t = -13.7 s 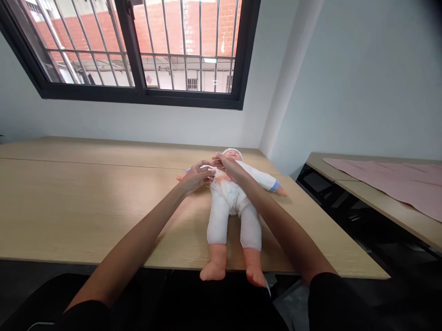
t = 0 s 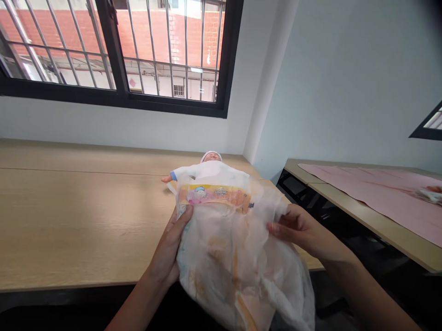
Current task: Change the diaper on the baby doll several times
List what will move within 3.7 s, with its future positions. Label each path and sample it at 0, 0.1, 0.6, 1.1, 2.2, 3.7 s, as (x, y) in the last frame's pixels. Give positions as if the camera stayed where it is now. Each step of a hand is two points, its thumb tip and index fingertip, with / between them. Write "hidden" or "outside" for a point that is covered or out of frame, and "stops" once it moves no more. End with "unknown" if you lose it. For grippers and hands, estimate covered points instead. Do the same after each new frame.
white diaper with orange waistband: (236, 253) (230, 249) (273, 231) (261, 206) (261, 231) (205, 231)
left hand: (195, 203)/(200, 192) (199, 205)/(203, 194) (202, 222)/(204, 203) (197, 228)/(194, 219) (195, 205)/(212, 206) (226, 185)/(235, 184)
right hand: (266, 228)/(251, 233) (277, 218)/(250, 226) (300, 171)/(290, 158) (280, 240)/(257, 229) (234, 235)/(220, 209) (187, 189)/(185, 170)

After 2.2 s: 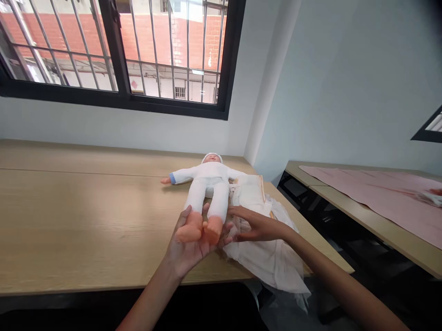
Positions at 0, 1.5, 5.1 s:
baby doll in white outfit: (211, 184) (214, 174) (227, 187)
white diaper with orange waistband: (262, 234) (206, 234) (216, 224)
left hand: (196, 207)/(213, 209) (227, 187)/(236, 187) (212, 231)/(231, 225)
right hand: (235, 239)/(221, 212) (188, 191)/(186, 172) (235, 206)/(236, 207)

